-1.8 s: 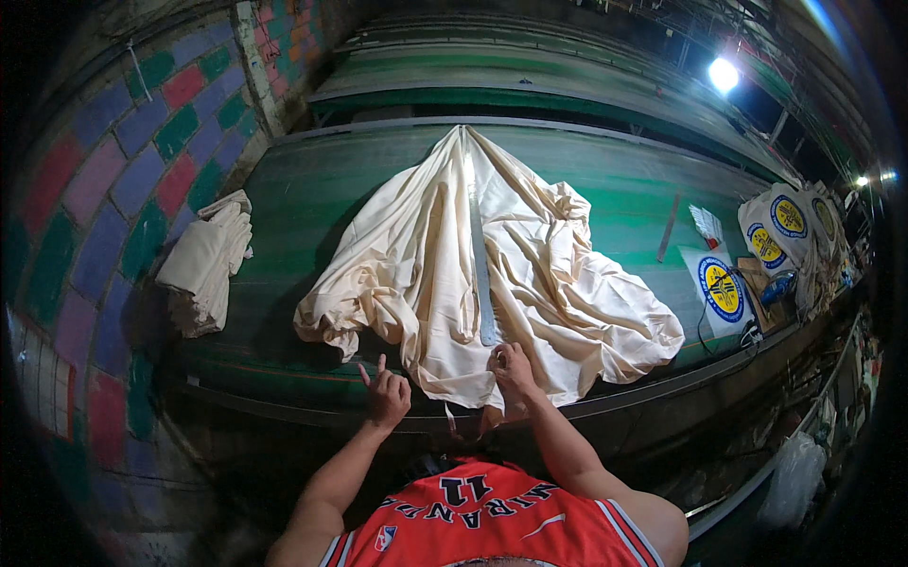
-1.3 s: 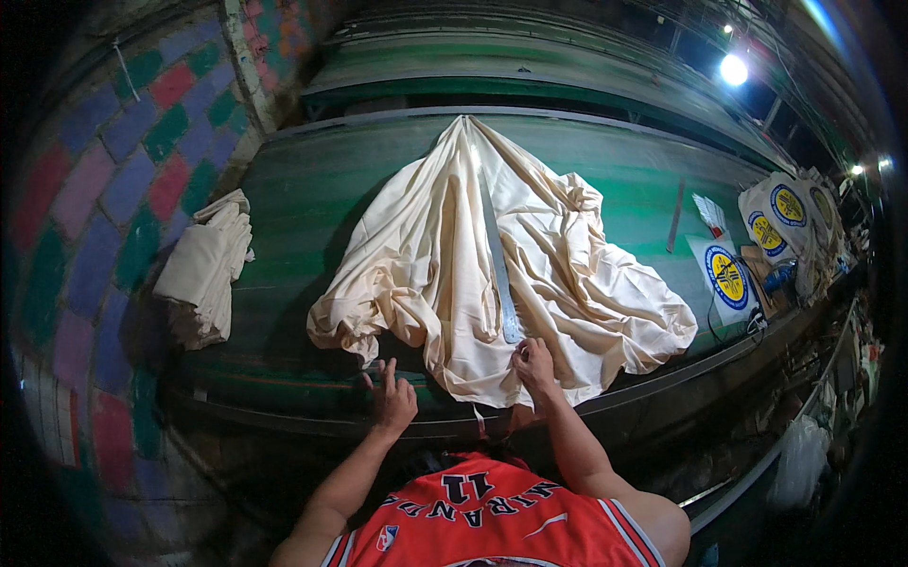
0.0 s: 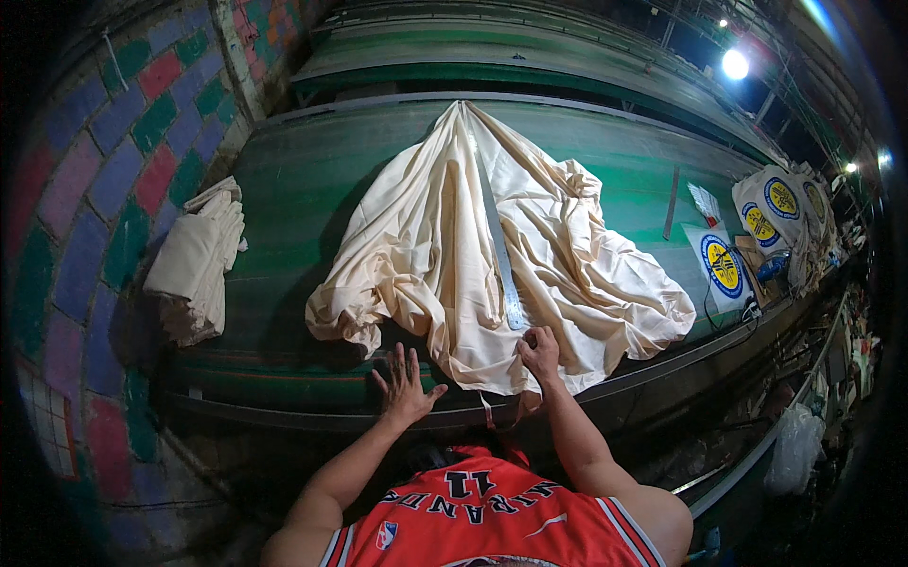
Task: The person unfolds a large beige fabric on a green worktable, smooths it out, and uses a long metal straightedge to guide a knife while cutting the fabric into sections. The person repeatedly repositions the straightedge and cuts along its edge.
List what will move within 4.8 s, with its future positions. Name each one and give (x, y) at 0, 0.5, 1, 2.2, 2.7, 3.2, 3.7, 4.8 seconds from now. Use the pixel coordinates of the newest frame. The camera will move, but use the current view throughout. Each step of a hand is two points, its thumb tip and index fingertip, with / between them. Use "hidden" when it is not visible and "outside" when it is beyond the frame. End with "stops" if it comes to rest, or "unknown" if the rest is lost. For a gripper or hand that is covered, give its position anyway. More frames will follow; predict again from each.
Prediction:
large beige fabric with drawstrings: (492, 255) (493, 258) (492, 257) (499, 258) (505, 262) (510, 258) (496, 260) (458, 235)
long metal straightedge: (497, 234) (497, 234) (497, 234) (497, 234) (497, 234) (497, 234) (497, 234) (490, 209)
right hand: (522, 342)/(529, 337) (522, 341)/(529, 338) (522, 342)/(529, 336) (519, 338)/(526, 334) (517, 337)/(522, 333) (515, 336)/(520, 332) (520, 337)/(524, 334) (510, 306)/(525, 299)

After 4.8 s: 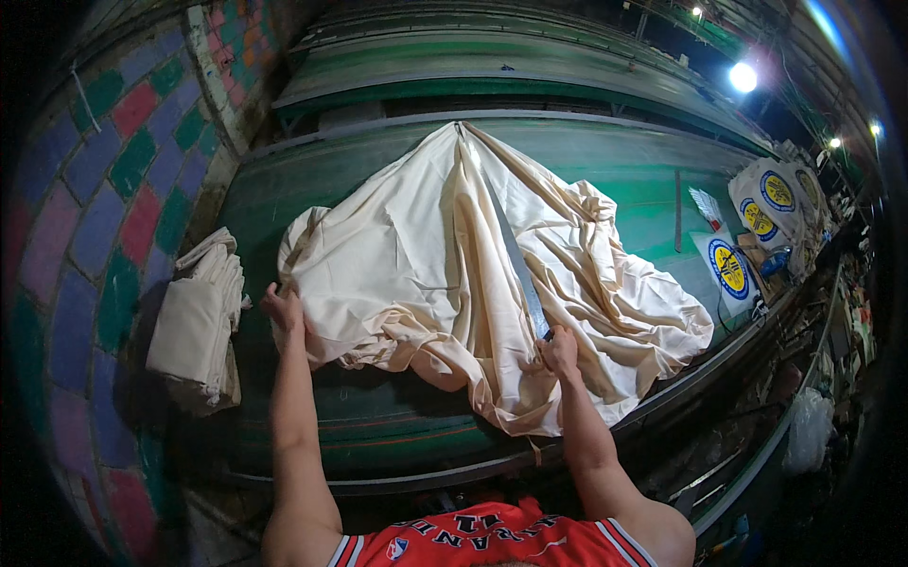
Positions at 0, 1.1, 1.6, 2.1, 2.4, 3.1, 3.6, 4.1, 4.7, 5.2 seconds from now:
large beige fabric with drawstrings: (482, 276) (488, 280) (484, 283) (482, 284) (475, 284) (472, 279) (470, 285) (470, 287) (467, 293) (461, 296)
long metal straightedge: (511, 244) (513, 275) (453, 310) (447, 314) (427, 289) (399, 250) (396, 257) (388, 258) (384, 260) (390, 277)
left hand: (290, 290)/(277, 285) (347, 320)/(337, 308) (322, 301)/(304, 287) (321, 300)/(306, 289) (324, 309)/(311, 294) (329, 327)/(328, 325) (309, 429)/(308, 426) (357, 417)/(364, 400) (341, 396)/(328, 383) (290, 375)/(265, 369)
right hand: (540, 341)/(553, 333) (535, 413)/(543, 415) (506, 455)/(517, 452) (498, 462)/(509, 459) (473, 415)/(484, 418) (433, 356)/(444, 361) (427, 363)/(436, 368) (416, 362)/(424, 367) (414, 364)/(422, 366) (423, 383)/(430, 379)

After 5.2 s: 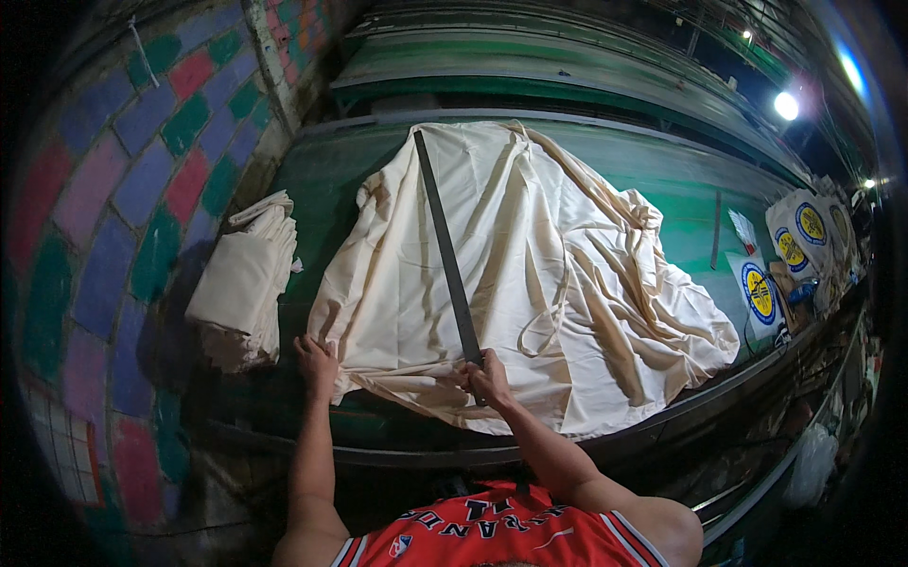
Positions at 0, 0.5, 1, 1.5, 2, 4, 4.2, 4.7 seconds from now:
large beige fabric with drawstrings: (511, 283) (501, 281) (503, 283) (505, 281) (506, 289) (583, 306) (577, 294) (566, 282)
long metal straightedge: (448, 255) (437, 240) (431, 234) (449, 244) (444, 249) (666, 317) (668, 284) (648, 261)
left hand: (332, 341)/(307, 332) (271, 321)/(269, 319) (330, 344)/(321, 333) (410, 426)/(416, 417) (411, 434)/(406, 431) (629, 393)/(626, 387) (626, 394)/(624, 384) (625, 378)/(622, 375)
right hand: (467, 362)/(473, 359) (455, 342)/(457, 339) (449, 331)/(452, 329) (478, 355)/(480, 359) (465, 357)/(468, 357) (655, 425)/(651, 421) (659, 375)/(656, 373) (642, 353)/(642, 354)

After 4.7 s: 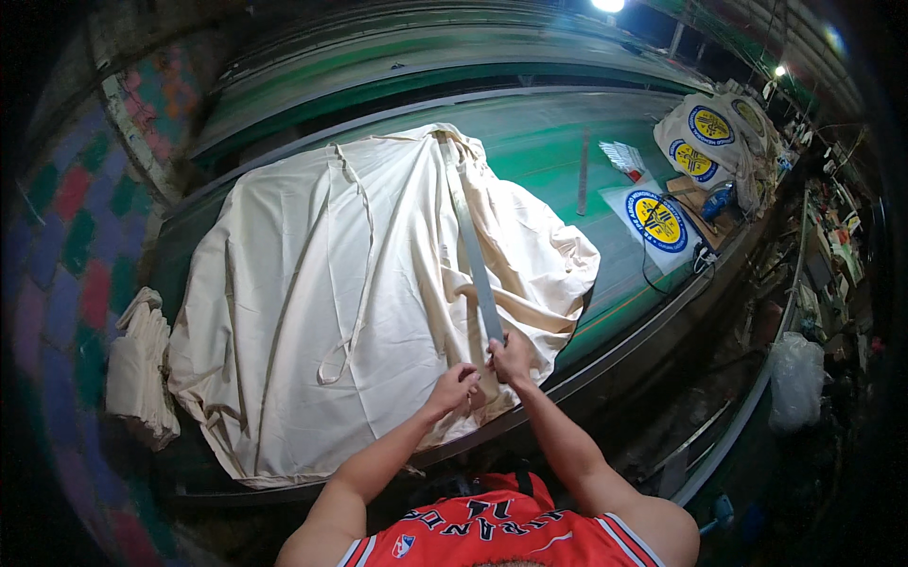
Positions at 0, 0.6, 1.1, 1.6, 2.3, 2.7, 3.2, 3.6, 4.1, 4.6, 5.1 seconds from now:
large beige fabric with drawstrings: (375, 295) (395, 286) (396, 285) (410, 277) (436, 252) (421, 270) (406, 280) (381, 282) (370, 288) (359, 295) (358, 294)
long metal straightedge: (470, 241) (477, 263) (506, 256) (513, 233) (491, 205) (498, 230) (524, 230) (499, 244) (445, 244) (394, 265) (372, 260)
left hand: (477, 375)/(477, 371) (481, 344)/(483, 338) (509, 359)/(501, 348) (514, 308)/(512, 301) (494, 264)/(495, 260) (504, 302)/(504, 295) (443, 322)/(443, 319) (338, 339)/(330, 332) (293, 328)/(295, 327) (215, 380)/(219, 352) (247, 378)/(259, 377)
right hand: (492, 342)/(496, 342) (583, 280)/(592, 276) (570, 266)/(569, 262) (573, 261)/(567, 255) (598, 240)/(597, 239) (568, 281)/(569, 269) (542, 320)/(540, 321) (540, 345)/(542, 355) (505, 361)/(509, 370) (457, 364)/(463, 373) (423, 342)/(430, 352)

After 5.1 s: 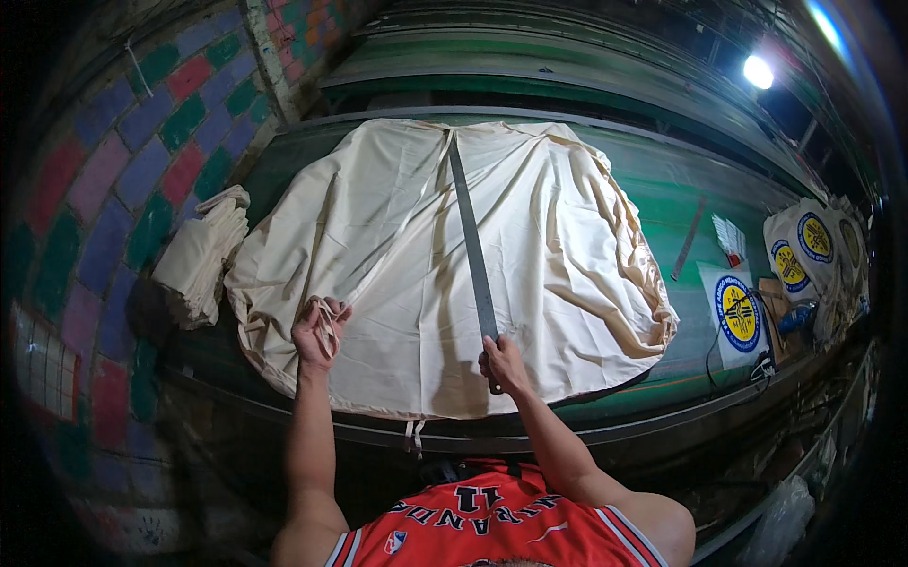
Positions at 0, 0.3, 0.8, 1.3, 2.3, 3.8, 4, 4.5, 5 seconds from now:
large beige fabric with drawstrings: (448, 269) (449, 271) (450, 270) (446, 265) (451, 270) (501, 273) (497, 271) (490, 276) (491, 277)
long metal straightedge: (472, 244) (467, 245) (472, 242) (472, 215) (478, 222) (490, 249) stops
left hand: (310, 302)/(322, 306) (330, 302)/(341, 308) (360, 300)/(373, 296) (390, 297)/(396, 296) (396, 374)/(381, 356) (577, 418)/(572, 406) (587, 409)/(585, 403) (581, 412)/(583, 409) (590, 420)/(587, 414)
right hand: (487, 338)/(489, 350) (474, 330)/(476, 343) (481, 338)/(484, 351) (478, 287)/(478, 300) (487, 301)/(486, 313) (637, 303)/(635, 290) (625, 303)/(619, 294) (623, 287)/(624, 285) (639, 289)/(642, 285)

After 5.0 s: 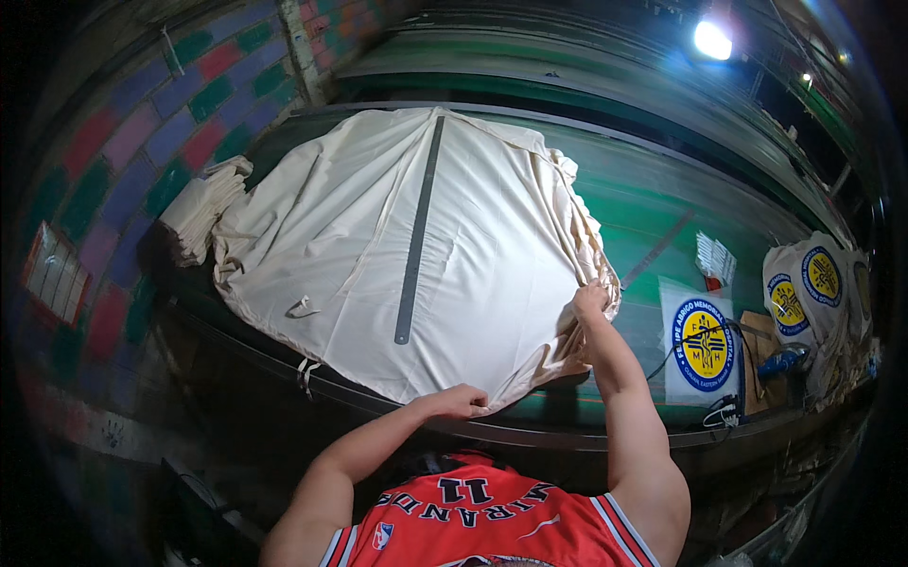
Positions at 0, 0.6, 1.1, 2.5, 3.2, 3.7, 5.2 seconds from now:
large beige fabric with drawstrings: (417, 255) (402, 258) (372, 255) (377, 249) (376, 244) (368, 240) (335, 236)
long metal straightedge: (418, 227) (418, 227) (418, 227) (416, 214) (333, 209) (294, 215) (300, 215)
left hand: (482, 414)/(482, 408) (301, 348)/(307, 339) (285, 346)/(289, 347) (300, 307)/(300, 308) (255, 237)/(252, 229) (240, 215)/(241, 218) (212, 309)/(208, 296)
right hand: (582, 295)/(589, 291) (445, 393)/(440, 380) (386, 392)/(382, 381) (417, 309)/(427, 314) (340, 311)/(350, 319) (282, 307)/(297, 291) (289, 291)/(296, 292)

